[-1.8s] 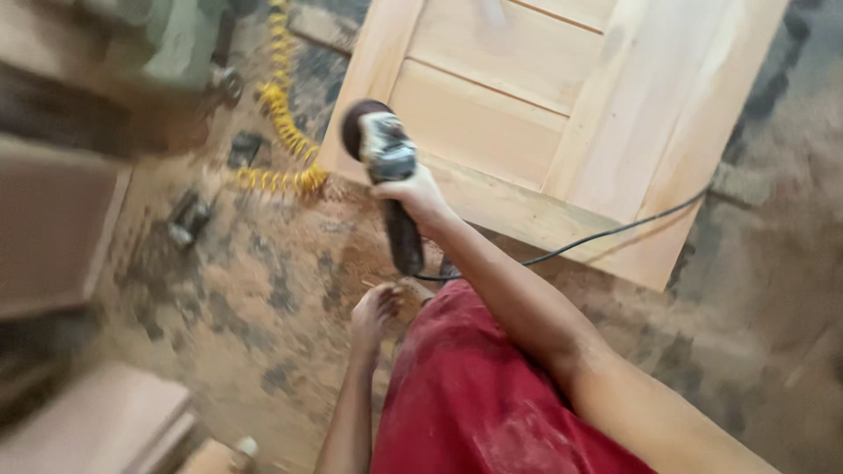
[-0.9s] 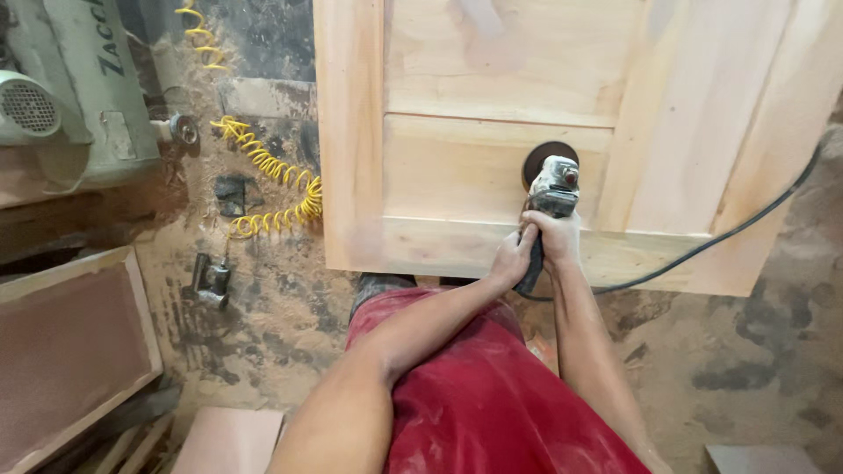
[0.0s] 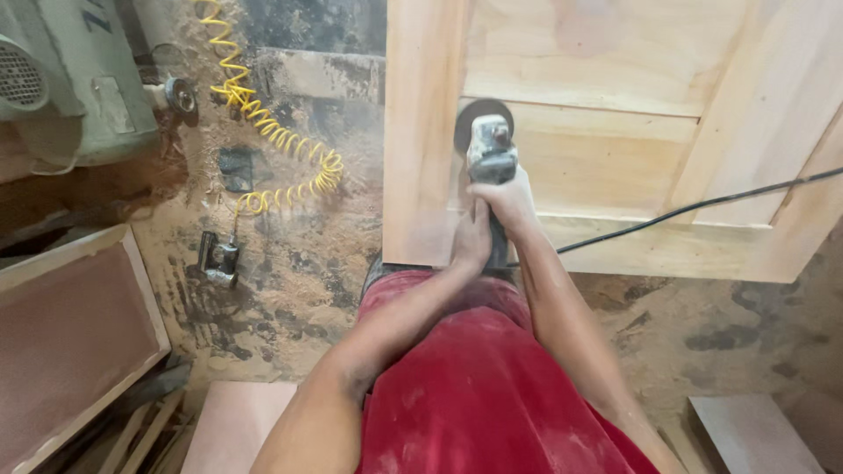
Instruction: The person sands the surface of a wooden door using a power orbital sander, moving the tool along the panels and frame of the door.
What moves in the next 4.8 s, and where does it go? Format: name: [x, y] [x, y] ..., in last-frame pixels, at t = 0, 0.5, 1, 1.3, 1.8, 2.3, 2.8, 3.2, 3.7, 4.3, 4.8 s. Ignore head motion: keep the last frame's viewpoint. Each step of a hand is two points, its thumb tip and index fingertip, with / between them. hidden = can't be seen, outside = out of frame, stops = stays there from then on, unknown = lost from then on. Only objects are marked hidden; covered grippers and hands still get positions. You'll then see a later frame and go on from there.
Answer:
corded disc sander (angle grinder): [493, 171] [483, 226] [570, 236] [632, 238] [659, 187] [588, 162] [495, 168] [619, 143] [689, 137] [732, 32] [605, 25]
left hand: [478, 203]/[480, 196] [473, 259]/[481, 256] [554, 263]/[560, 255] [616, 260]/[619, 260] [636, 212]/[633, 221] [573, 191]/[573, 200] [485, 204]/[495, 204] [597, 173]/[594, 186] [666, 159]/[651, 178] [708, 62]/[683, 98] [588, 53]/[599, 89]
right hand: [471, 191]/[476, 172] [470, 241]/[477, 214] [575, 247]/[583, 223] [621, 251]/[630, 233] [650, 201]/[657, 186] [573, 180]/[580, 162] [492, 183]/[501, 160] [607, 157]/[610, 142] [674, 143]/[678, 128] [714, 43]/[715, 34] [585, 37]/[588, 22]

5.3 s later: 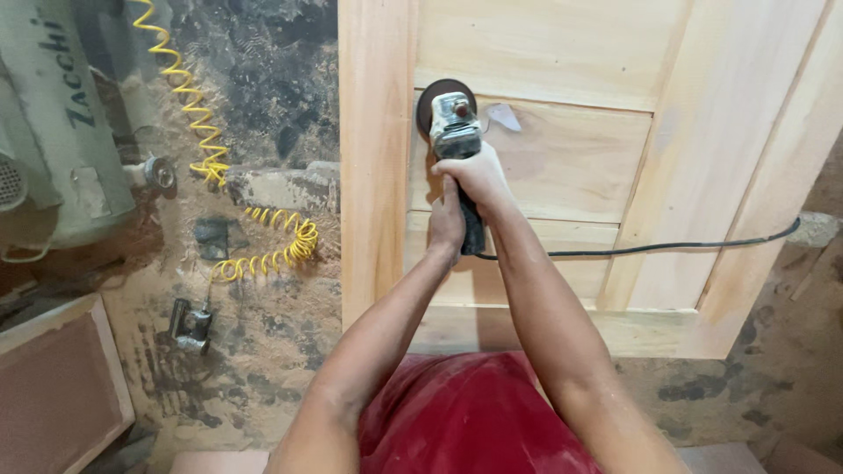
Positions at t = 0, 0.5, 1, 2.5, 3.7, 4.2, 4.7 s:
corded disc sander (angle grinder): [457, 153] [535, 172] [475, 168] [450, 220] [445, 253] [582, 263] [525, 225]
left hand: [448, 178]/[468, 192] [519, 193]/[522, 219] [465, 194]/[479, 189] [445, 245]/[470, 250] [446, 283]/[456, 277] [569, 278]/[564, 283] [504, 245]/[520, 252]
right hand: [438, 169]/[444, 155] [511, 184]/[514, 175] [469, 185]/[476, 169] [431, 240]/[439, 220] [440, 276]/[449, 253] [564, 271]/[567, 259] [511, 240]/[521, 224]

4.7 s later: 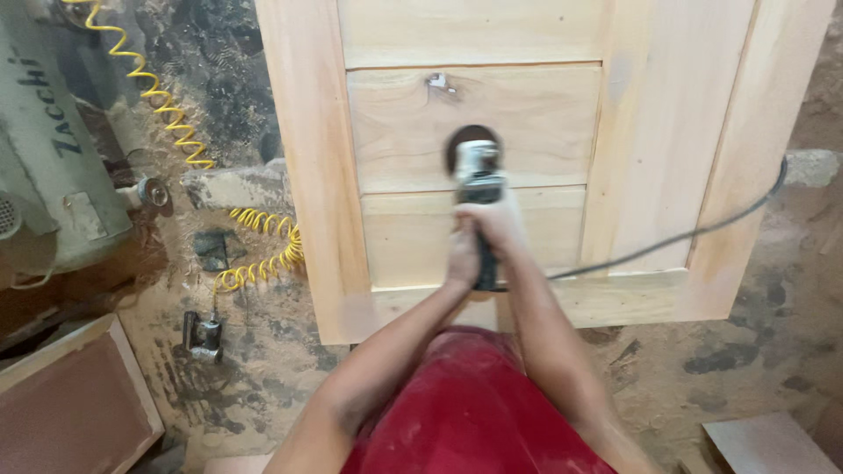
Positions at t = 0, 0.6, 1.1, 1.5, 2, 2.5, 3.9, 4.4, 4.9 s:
corded disc sander (angle grinder): [481, 195] [509, 181] [474, 156] [446, 152] [578, 156] [587, 66] outside outside outside
left hand: [465, 218]/[486, 225] [499, 204]/[510, 217] [463, 181]/[482, 200] [445, 185]/[464, 180] [564, 177]/[566, 191] [573, 91]/[571, 124] outside/[583, 43] outside/[445, 30] [381, 7]/[419, 49]
right hand: [460, 210]/[470, 192] [487, 194]/[491, 182] [450, 168]/[456, 158] [434, 169]/[439, 154] [560, 163]/[562, 153] [563, 78]/[563, 73] outside outside outside

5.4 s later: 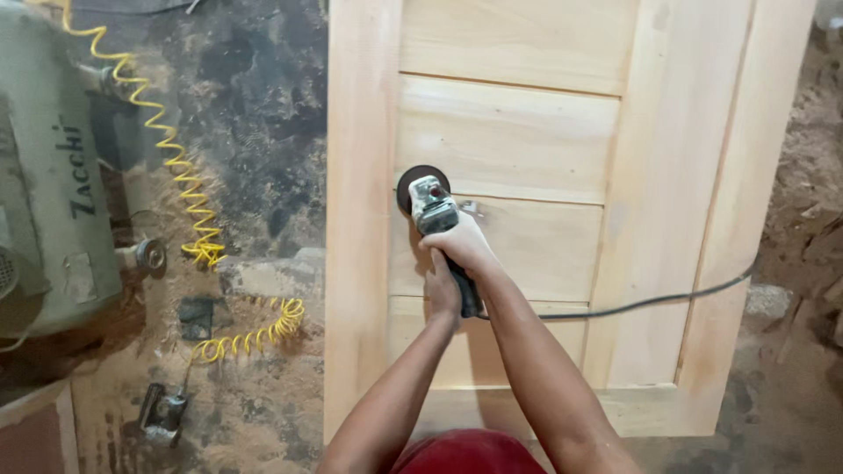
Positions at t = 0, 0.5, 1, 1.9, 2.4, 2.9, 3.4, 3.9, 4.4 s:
corded disc sander (angle grinder): [439, 225] [573, 222] [604, 175] [607, 31] [497, 78] [480, 220] [339, 319] [332, 286] [339, 98]
left hand: [435, 247]/[453, 252] [562, 233]/[553, 253] [598, 187]/[584, 215] [604, 36]/[588, 92] [488, 123]/[493, 122] unknown
right hand: [425, 238]/[430, 218] [554, 224]/[554, 221] [588, 178]/[587, 178] [585, 34]/[585, 35] [484, 86]/[485, 85] [461, 234]/[461, 225] [321, 329]/[329, 320] [313, 287]/[322, 274] [321, 92]/[323, 101]

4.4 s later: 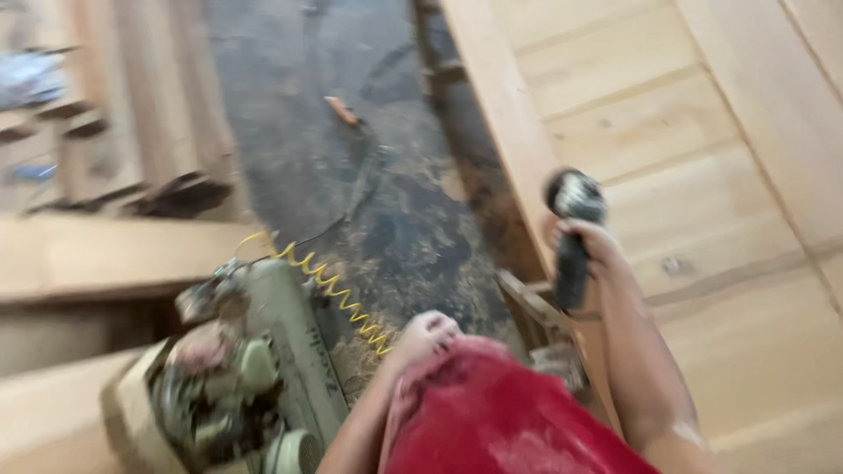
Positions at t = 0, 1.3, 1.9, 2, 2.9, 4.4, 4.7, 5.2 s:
corded disc sander (angle grinder): [576, 224] [589, 91] [688, 45] [686, 42] [572, 80] [640, 66] [593, 115] [703, 71]
left hand: [453, 322]/[453, 329] [623, 128]/[609, 118] [723, 66]/[707, 61] [721, 65]/[707, 60] [615, 103]/[604, 98] [665, 94]/[652, 91] [641, 142]/[634, 145] [735, 95]/[714, 94]
right hand: [563, 226]/[561, 231] [586, 88]/[584, 84] [678, 56]/[674, 53] [677, 53]/[673, 49] [564, 84]/[561, 80] [627, 74]/[627, 76] [598, 109]/[598, 101] [692, 77]/[688, 76]

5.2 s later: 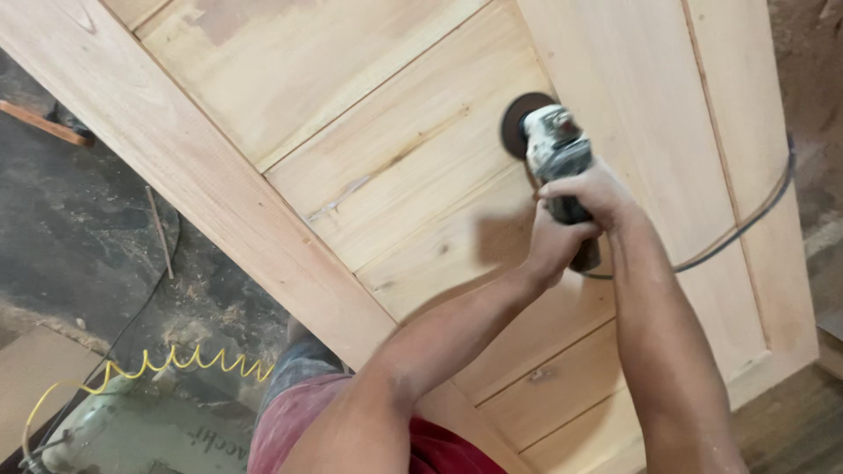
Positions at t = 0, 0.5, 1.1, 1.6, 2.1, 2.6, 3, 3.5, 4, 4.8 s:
corded disc sander (angle grinder): [561, 166] [507, 93] [349, 207] [388, 266] [437, 194] [364, 233] [411, 228] [459, 205] [462, 223] [524, 47]
left hand: [600, 226]/[576, 197] [553, 156]/[525, 129] [421, 256]/[407, 230] [455, 308]/[433, 275] [483, 253]/[465, 223] [422, 284]/[412, 255] [452, 286]/[440, 251] [487, 270]/[478, 240] [505, 280]/[495, 252] [567, 119]/[552, 99]
right hand: [546, 191]/[543, 171] [491, 120]/[486, 97] [337, 242]/[332, 215] [375, 298]/[371, 266] [417, 224]/[416, 203] [349, 267]/[348, 243] [390, 255]/[394, 232] [437, 233]/[443, 215] [449, 250]/[449, 224] [506, 77]/[503, 64]

